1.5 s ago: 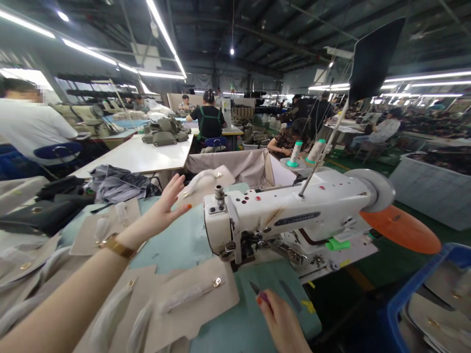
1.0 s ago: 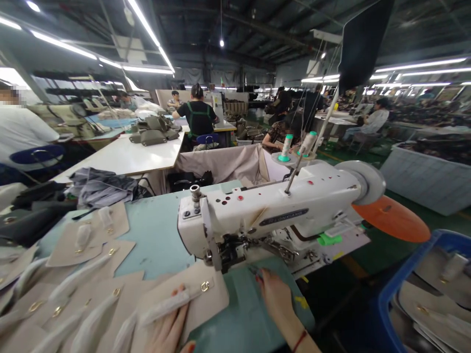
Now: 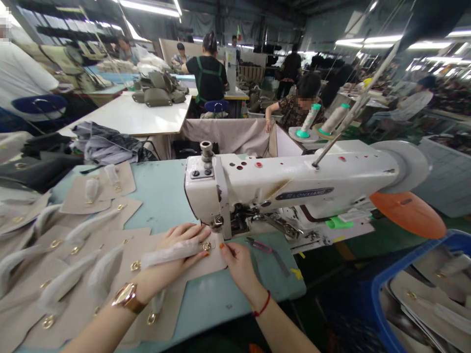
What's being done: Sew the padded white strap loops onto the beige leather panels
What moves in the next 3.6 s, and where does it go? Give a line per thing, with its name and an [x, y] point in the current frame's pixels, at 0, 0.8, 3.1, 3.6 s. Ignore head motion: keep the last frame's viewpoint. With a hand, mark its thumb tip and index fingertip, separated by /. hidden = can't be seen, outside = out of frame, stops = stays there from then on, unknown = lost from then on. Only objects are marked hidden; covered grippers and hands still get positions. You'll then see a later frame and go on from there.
beige leather panel with white strap loop: [177, 257] [173, 247] [180, 231] [182, 241]
left hand: [207, 252]/[210, 234] [207, 241]/[206, 232] [204, 223]/[197, 227] [209, 243]/[211, 244]
right hand: [222, 245]/[221, 259] [222, 251]/[217, 264] [218, 230]/[213, 244] [216, 232]/[213, 247]

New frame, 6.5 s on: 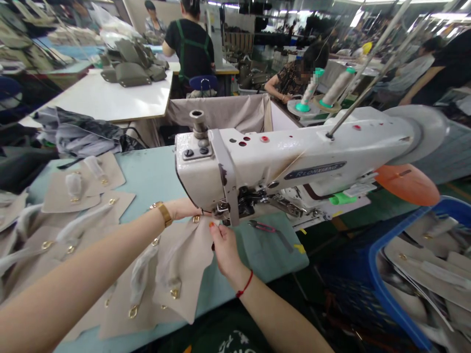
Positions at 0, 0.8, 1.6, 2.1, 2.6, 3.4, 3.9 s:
beige leather panel with white strap loop: [184, 260] [225, 266] [223, 276] [224, 282] [221, 269] [217, 250] [212, 247]
left hand: [216, 199]/[211, 194] [208, 216]/[211, 211] [218, 242]/[219, 229] unknown
right hand: [212, 225]/[215, 240] [220, 231]/[229, 239] [227, 251]/[233, 262] [228, 250]/[235, 261] [224, 237]/[230, 248] [220, 222]/[219, 228] [223, 220]/[229, 234]

